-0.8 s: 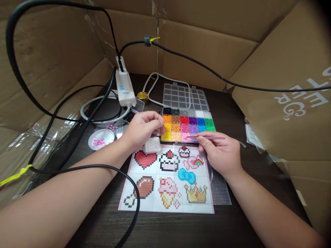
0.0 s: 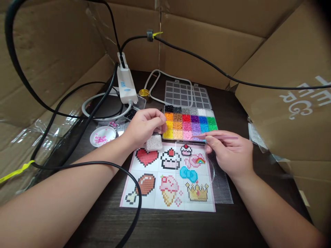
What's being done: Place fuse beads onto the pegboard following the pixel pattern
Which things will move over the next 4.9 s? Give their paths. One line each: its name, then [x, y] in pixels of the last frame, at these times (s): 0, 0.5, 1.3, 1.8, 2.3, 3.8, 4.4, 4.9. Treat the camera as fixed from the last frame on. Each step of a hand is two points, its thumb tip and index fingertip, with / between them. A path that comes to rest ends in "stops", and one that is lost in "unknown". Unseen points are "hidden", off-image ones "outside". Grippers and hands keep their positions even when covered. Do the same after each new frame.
pink tweezers: [217, 137] [212, 147] [212, 146] [212, 146] [212, 145] [206, 134] [210, 135] [214, 146]
right hand: [206, 136]/[202, 137] [203, 146]/[197, 147] [202, 146]/[196, 147] [201, 146]/[197, 148] [203, 146]/[198, 147] [199, 134]/[195, 135] [202, 132]/[197, 134] [206, 145]/[201, 148]

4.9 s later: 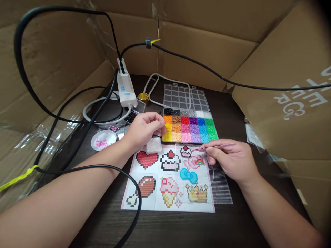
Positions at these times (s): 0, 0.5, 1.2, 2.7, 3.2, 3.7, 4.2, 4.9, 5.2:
pink tweezers: [212, 147] [211, 148] [211, 148] [207, 136] [209, 136] [209, 136] [212, 144] [209, 148] [208, 148]
right hand: [205, 147]/[200, 149] [202, 149]/[199, 152] [202, 149]/[198, 151] [198, 134]/[196, 137] [201, 134]/[197, 138] [200, 135]/[196, 138] [203, 142]/[199, 145] [199, 148]/[196, 150] [199, 149]/[195, 151]

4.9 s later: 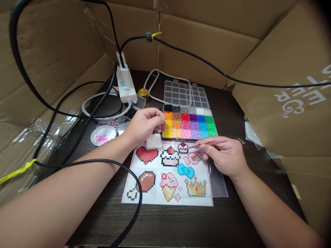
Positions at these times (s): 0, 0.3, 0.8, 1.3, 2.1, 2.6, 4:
pink tweezers: [208, 144] [208, 144] [208, 144] [212, 134] [210, 134] [210, 134] [208, 144]
right hand: [199, 144]/[195, 147] [198, 145]/[194, 147] [199, 145]/[195, 147] [202, 133]/[199, 133] [202, 133]/[199, 134] [201, 133]/[198, 136] [198, 144]/[195, 146]

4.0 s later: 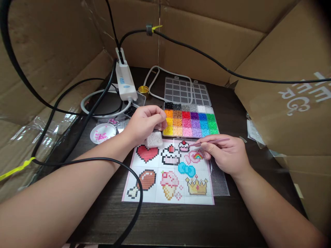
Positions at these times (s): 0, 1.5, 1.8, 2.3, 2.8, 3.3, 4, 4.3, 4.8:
pink tweezers: [209, 142] [209, 142] [209, 142] [210, 142] [213, 140] [211, 130] stops
right hand: [199, 142]/[196, 145] [200, 143]/[195, 145] [199, 143]/[195, 144] [200, 142]/[196, 144] [203, 140]/[199, 139] [203, 130]/[199, 129] stops

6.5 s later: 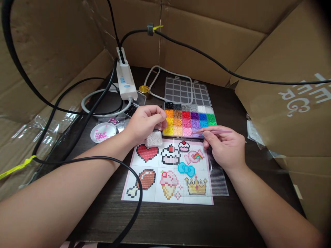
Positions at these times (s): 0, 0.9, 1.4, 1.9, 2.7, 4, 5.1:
pink tweezers: [212, 132] [212, 131] [211, 131] [211, 132] [215, 134] [209, 142] [210, 132]
right hand: [204, 131]/[200, 132] [203, 130]/[199, 131] [204, 131]/[199, 133] [202, 131]/[198, 132] [206, 133]/[201, 135] [199, 143]/[197, 147] [202, 131]/[198, 131]

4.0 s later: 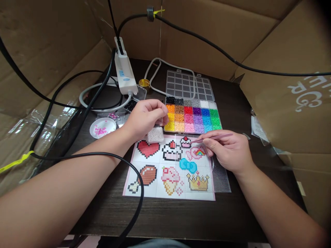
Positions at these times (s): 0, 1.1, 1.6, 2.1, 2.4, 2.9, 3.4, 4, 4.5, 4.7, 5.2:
pink tweezers: [212, 138] [212, 127] [212, 128] [217, 129] [213, 137] [211, 136] [211, 136] [211, 136] [218, 128] [212, 127] [210, 127]
right hand: [202, 138]/[199, 143] [204, 127]/[201, 127] [203, 128]/[199, 128] [207, 128]/[202, 130] [203, 137]/[199, 139] [201, 137]/[197, 140] [201, 137]/[197, 140] [201, 137]/[198, 142] [207, 127]/[203, 127] [204, 126]/[200, 127] [202, 126]/[198, 129]

